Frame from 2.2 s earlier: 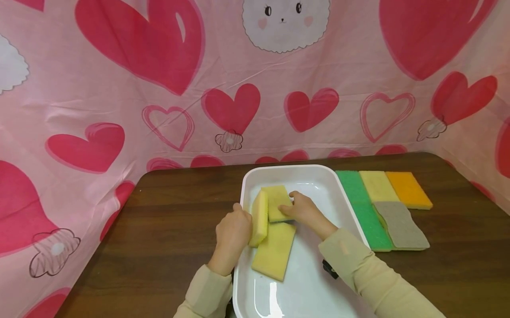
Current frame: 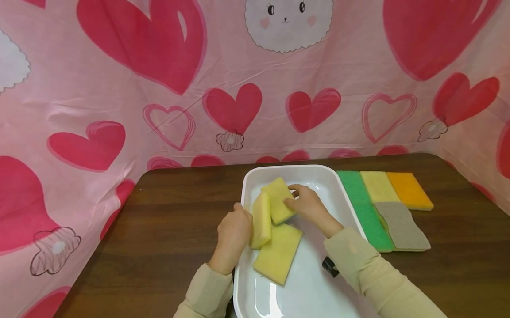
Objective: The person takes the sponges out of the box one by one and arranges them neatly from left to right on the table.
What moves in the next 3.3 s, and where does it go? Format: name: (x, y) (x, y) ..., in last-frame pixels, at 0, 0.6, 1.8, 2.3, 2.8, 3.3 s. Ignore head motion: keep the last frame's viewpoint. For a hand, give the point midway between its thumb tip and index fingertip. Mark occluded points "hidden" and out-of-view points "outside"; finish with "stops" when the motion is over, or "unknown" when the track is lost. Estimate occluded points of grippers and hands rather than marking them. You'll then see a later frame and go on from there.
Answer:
yellow sponge: (278, 201) (280, 198) (289, 178) (301, 173) (329, 172) (356, 184)
right hand: (288, 196) (290, 191) (300, 174) (312, 169) (341, 166) (372, 178)

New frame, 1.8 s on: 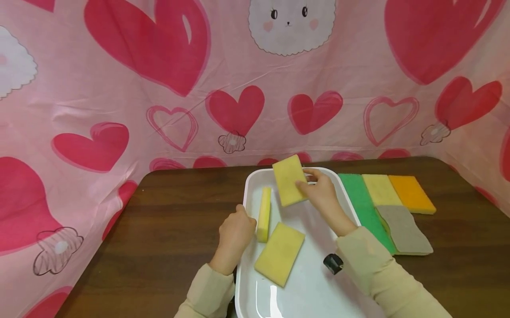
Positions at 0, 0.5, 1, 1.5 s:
yellow sponge: (291, 180) (303, 175) (331, 174) (358, 187)
right hand: (301, 176) (314, 171) (343, 168) (374, 181)

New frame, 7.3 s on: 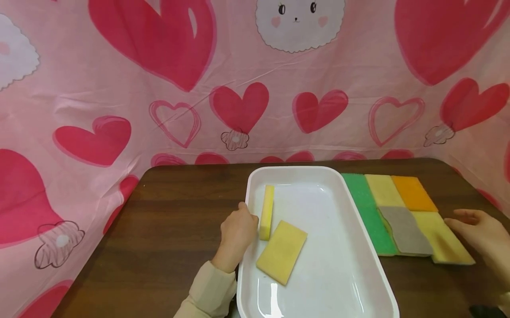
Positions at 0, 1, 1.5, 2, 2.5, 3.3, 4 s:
right hand: (462, 216) (380, 188) (332, 190) (304, 206) (294, 222) (295, 240) (295, 246)

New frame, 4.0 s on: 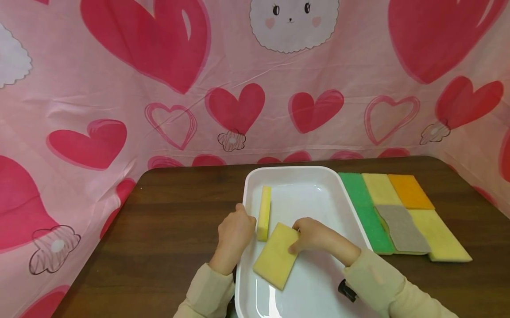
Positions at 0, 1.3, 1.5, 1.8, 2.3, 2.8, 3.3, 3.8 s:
yellow sponge: (277, 255) (280, 253) (280, 249) (282, 242) (294, 226) (321, 218) (360, 220) (395, 236)
right hand: (293, 247) (287, 237) (288, 233) (293, 226) (307, 212) (330, 195) (372, 193) (413, 204)

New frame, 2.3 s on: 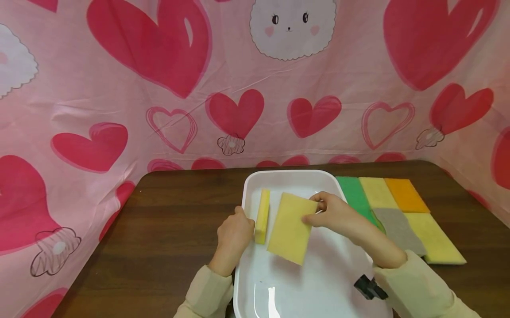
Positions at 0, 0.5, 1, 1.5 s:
yellow sponge: (292, 228) (318, 221) (357, 222) (391, 238)
right hand: (305, 214) (328, 198) (368, 196) (408, 207)

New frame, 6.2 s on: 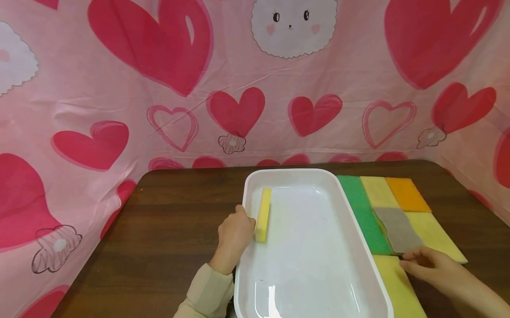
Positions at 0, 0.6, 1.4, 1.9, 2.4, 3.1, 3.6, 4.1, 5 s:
thick yellow sponge: (264, 215) (264, 215) (264, 215) (264, 215) (264, 215) (265, 216) (265, 217) (266, 215) (274, 203)
right hand: (406, 261) (390, 215) (300, 197) (274, 204) (268, 207) (266, 216) (268, 216) (271, 214) (280, 202)

